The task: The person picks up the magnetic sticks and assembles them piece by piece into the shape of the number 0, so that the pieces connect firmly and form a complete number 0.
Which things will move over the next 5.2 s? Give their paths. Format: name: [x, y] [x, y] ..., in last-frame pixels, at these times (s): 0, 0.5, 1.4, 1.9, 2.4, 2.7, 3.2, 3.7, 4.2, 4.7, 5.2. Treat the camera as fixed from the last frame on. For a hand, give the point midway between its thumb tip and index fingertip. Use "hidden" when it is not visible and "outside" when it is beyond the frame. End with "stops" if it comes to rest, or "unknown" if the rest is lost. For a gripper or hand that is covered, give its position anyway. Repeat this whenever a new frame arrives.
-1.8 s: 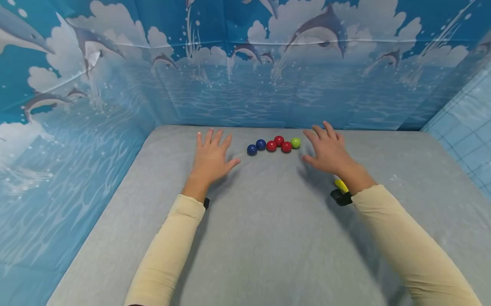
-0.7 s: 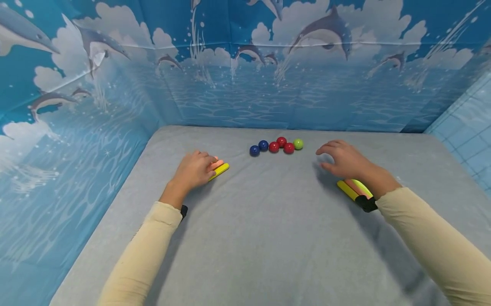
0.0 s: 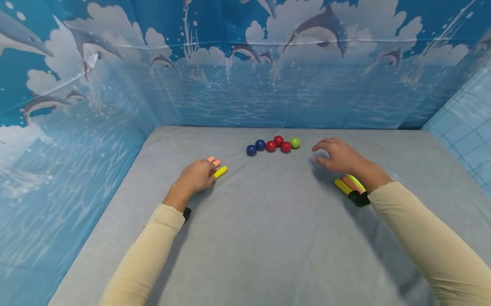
yellow magnetic stick: [218, 174] [218, 174] [256, 166] [276, 163] stops
green magnetic ball: [295, 143] [295, 143] [295, 143] [295, 143] [295, 143] [295, 143] [295, 143] [294, 142] [297, 143] [299, 148] [295, 155]
left hand: [223, 178] [225, 175] [262, 166] [281, 163] stops
right hand: [322, 157] [323, 156] [319, 157] [319, 156] [316, 153] [312, 149] [308, 141] [302, 142] [305, 143] [306, 148] [301, 155]

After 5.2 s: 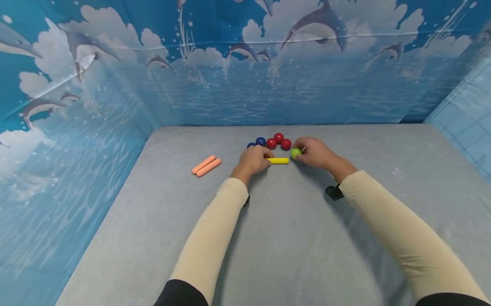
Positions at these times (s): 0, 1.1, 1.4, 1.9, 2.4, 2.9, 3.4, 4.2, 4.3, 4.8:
left hand: [280, 161] [279, 160] [278, 160] [275, 157] [275, 156] [275, 155] [275, 156] [248, 144] [249, 145] [259, 148]

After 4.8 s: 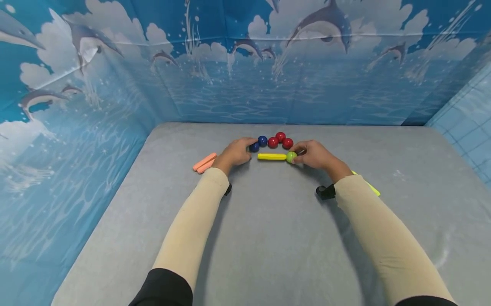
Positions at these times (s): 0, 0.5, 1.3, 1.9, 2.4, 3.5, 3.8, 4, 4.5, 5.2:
left hand: [261, 146] [259, 148] [255, 150] [256, 151] [257, 152] [260, 151] [259, 150] [258, 147] [232, 144] [218, 166]

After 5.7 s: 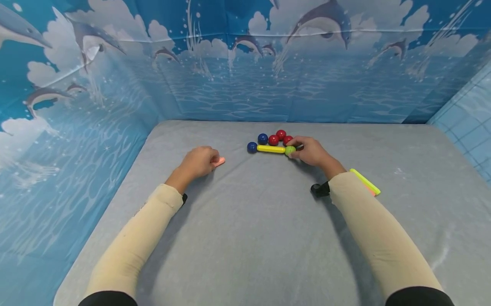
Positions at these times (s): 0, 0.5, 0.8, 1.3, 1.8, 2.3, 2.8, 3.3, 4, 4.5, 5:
salmon pink magnetic stick: [219, 162] [222, 163] [222, 163] [226, 166] [235, 164] [247, 162] stops
left hand: [226, 164] [230, 165] [234, 163] [239, 160] [246, 156] [256, 154] [258, 153] [257, 153] [257, 154] [245, 150] [220, 142]
right hand: [296, 151] [296, 151] [296, 151] [296, 151] [295, 151] [295, 151] [295, 151] [295, 150] [295, 151] [296, 149] [281, 144]

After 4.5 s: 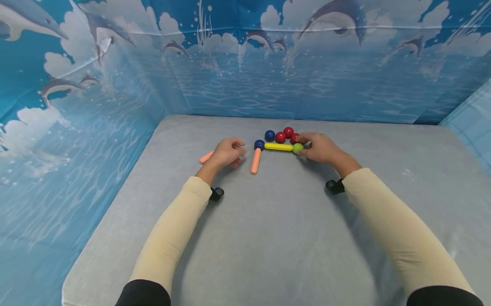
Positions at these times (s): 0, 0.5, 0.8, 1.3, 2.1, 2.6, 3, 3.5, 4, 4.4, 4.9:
blue magnetic ball: [270, 136] [270, 136] [270, 136] [270, 136] [270, 136] [270, 136] [270, 136] [271, 135] [273, 130] [282, 137] [273, 171]
left hand: [252, 148] [228, 138] [222, 142] [222, 146] [236, 143] [266, 141] stops
right hand: [304, 147] [289, 142] [276, 144] [266, 146] [272, 142] [282, 136] [282, 132] [278, 136] [278, 130] [288, 137] [279, 173]

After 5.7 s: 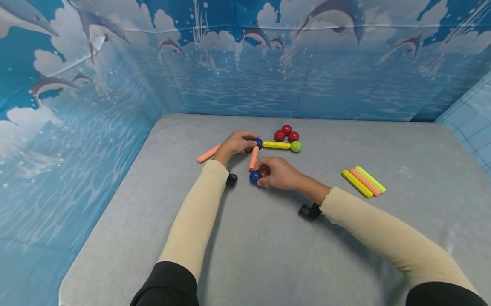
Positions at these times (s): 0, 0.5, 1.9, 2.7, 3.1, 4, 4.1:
left hand: [266, 140] [266, 140] [265, 139] [265, 140] [265, 139] [236, 138] [232, 140]
right hand: [263, 178] [260, 177] [260, 175] [258, 175] [259, 175] [273, 145] [272, 144]

